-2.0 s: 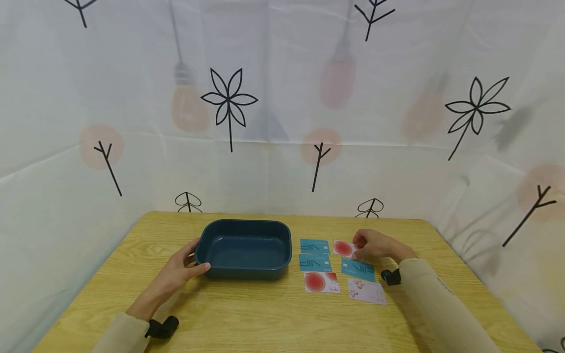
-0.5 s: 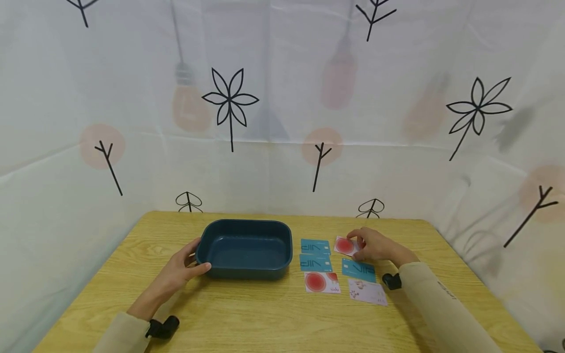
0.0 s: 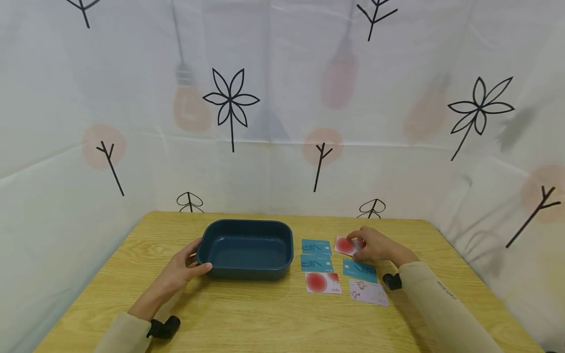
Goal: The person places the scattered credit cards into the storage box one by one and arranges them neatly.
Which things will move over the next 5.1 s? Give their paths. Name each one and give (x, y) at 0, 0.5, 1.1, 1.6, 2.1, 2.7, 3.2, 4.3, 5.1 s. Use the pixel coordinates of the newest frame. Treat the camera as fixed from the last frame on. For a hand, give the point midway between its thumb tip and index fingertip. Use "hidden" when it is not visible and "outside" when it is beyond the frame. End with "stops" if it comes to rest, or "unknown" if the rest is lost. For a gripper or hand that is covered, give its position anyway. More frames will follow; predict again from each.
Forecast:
white card with red circle: (349, 246) (344, 240) (328, 235) (317, 230) (307, 226) (287, 228) (272, 229) (250, 231) (239, 236)
right hand: (358, 249) (355, 245) (338, 239) (327, 234) (317, 228) (296, 231) (281, 233) (260, 234) (248, 239)

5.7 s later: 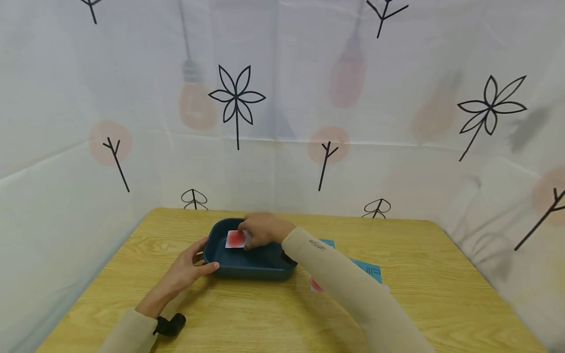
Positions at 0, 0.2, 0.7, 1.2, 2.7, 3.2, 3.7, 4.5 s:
right hand: (249, 243) (247, 244) (245, 248) (245, 248) (263, 234) (280, 238) (299, 238) (316, 240)

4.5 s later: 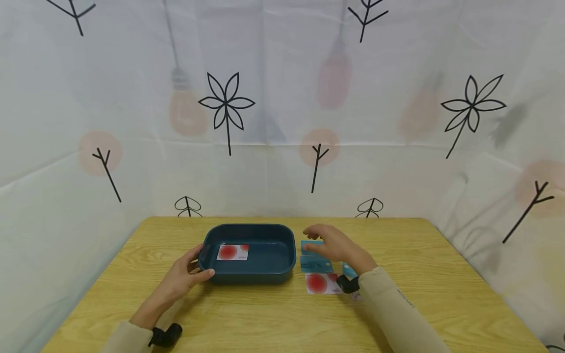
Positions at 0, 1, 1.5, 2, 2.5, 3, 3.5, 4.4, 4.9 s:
right hand: (311, 241) (320, 252) (324, 248) (330, 249) stops

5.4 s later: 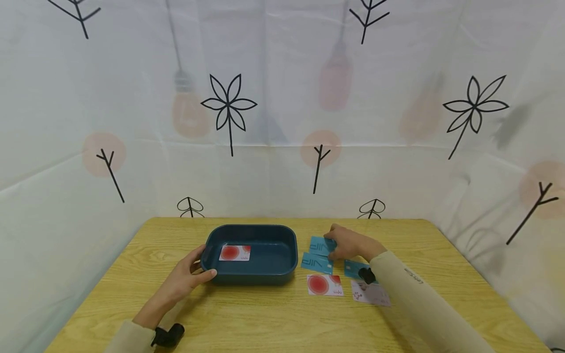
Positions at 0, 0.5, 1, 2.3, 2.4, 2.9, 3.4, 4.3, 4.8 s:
teal VIP card: (323, 246) (323, 245) (323, 244) (314, 226) (311, 224) (295, 226) (281, 231) (270, 242) (267, 247)
right hand: (333, 248) (331, 247) (331, 246) (322, 228) (319, 227) (303, 228) (289, 233) (279, 244) (275, 249)

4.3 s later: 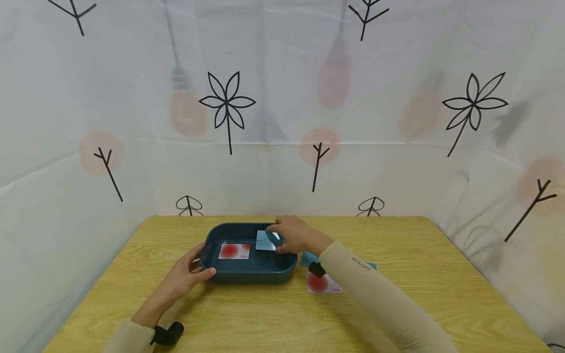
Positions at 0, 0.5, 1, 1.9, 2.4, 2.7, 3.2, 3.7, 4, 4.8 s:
teal VIP card: (269, 240) (266, 246) (266, 249) stops
right hand: (278, 242) (275, 248) (274, 251) (274, 252) (274, 251) (273, 249) (277, 244) (287, 243) (296, 243) (334, 248)

